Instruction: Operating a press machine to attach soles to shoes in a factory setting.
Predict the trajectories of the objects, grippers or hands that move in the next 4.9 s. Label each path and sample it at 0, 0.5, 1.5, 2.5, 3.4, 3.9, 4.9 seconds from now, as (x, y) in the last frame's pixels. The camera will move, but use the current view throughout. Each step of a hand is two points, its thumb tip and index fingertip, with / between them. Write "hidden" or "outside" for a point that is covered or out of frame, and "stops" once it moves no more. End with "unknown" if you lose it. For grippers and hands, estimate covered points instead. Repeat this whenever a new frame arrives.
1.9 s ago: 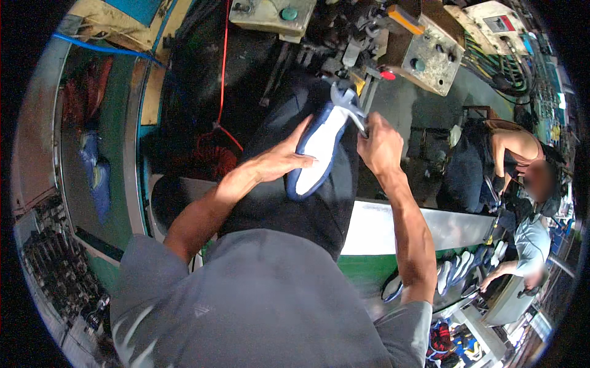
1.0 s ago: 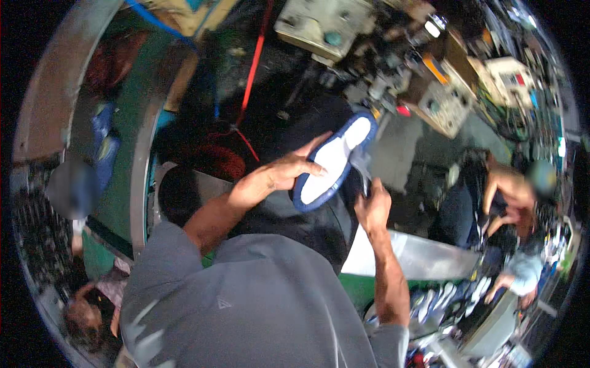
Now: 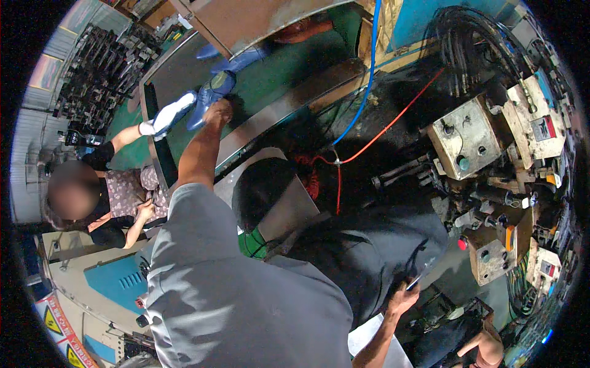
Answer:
navy shoe with white insole: (210, 98) (224, 93) stops
metal lasting pliers: (419, 276) (373, 328) (366, 335) stops
navy shoe with white insole: outside outside outside (457, 345) (438, 332) (453, 327) (536, 267)
left hand: (226, 113)/(227, 104) (398, 178)/(407, 176) (421, 237)/(432, 242) (402, 331)/(460, 313) (403, 315)/(434, 317) (427, 320)/(462, 309) (441, 232)/(446, 221)
right hand: (404, 283)/(413, 280) (365, 321)/(365, 322) (322, 350)/(320, 364) (402, 288)/(436, 307) (393, 282)/(424, 304) (404, 295)/(439, 301) (491, 277)/(516, 268)

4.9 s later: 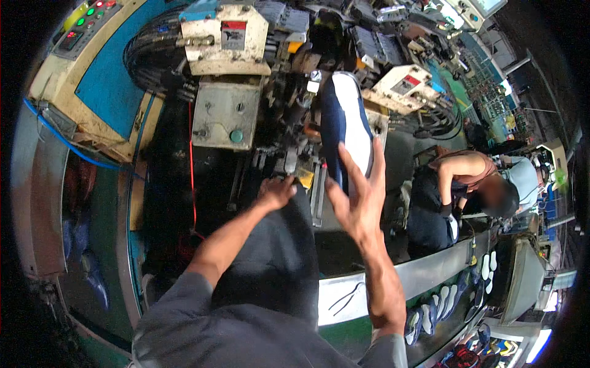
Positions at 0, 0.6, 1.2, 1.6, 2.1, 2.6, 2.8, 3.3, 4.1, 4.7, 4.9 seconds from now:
navy shoe with white insole: (347, 129) (328, 93) (326, 69) (331, 45) (334, 47) (323, 41) stops
navy shoe with white insole: (412, 327) (412, 327) (412, 327) (412, 327) (412, 327) (412, 327) (412, 327) (408, 333) (352, 302) (304, 279) (307, 279)
left hand: (293, 188)/(289, 176) (286, 193)/(283, 185) (275, 190)/(273, 186) (276, 191)/(275, 186) (276, 192)/(276, 187) (269, 180)/(269, 175) (265, 179)/(266, 173) (254, 183)/(255, 175) (363, 271)/(371, 246) (312, 235)/(316, 223) (312, 235)/(314, 222)
right hand: (332, 185)/(344, 149) (307, 136)/(320, 99) (304, 104)/(317, 69) (307, 71)/(323, 43) (307, 67)/(328, 42) (353, 327)/(364, 324) (365, 360)/(378, 363) (384, 333)/(395, 337) (355, 285)/(344, 271) (326, 245)/(328, 234) (324, 248)/(327, 236)

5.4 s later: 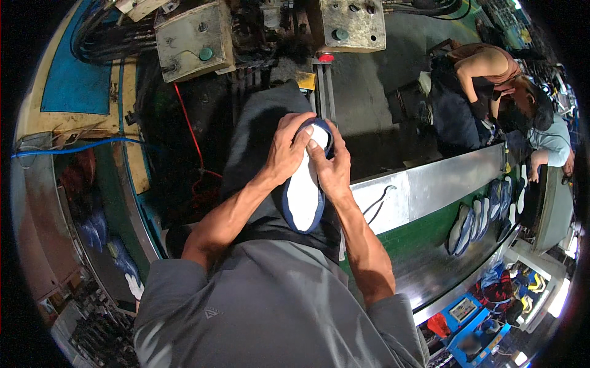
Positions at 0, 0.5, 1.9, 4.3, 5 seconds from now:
navy shoe with white insole: outside outside outside (247, 70) (184, 156)
navy shoe with white insole: (307, 177) (308, 177) (312, 153) outside outside
left hand: (309, 131)/(312, 116) (302, 134)/(304, 118) (293, 104)/(293, 101) (236, 85)/(240, 69) (198, 172)/(167, 150)
right hand: (310, 143)/(326, 124) (329, 146)/(327, 131) (315, 204)/(305, 177) outside (277, 119)/(278, 115)

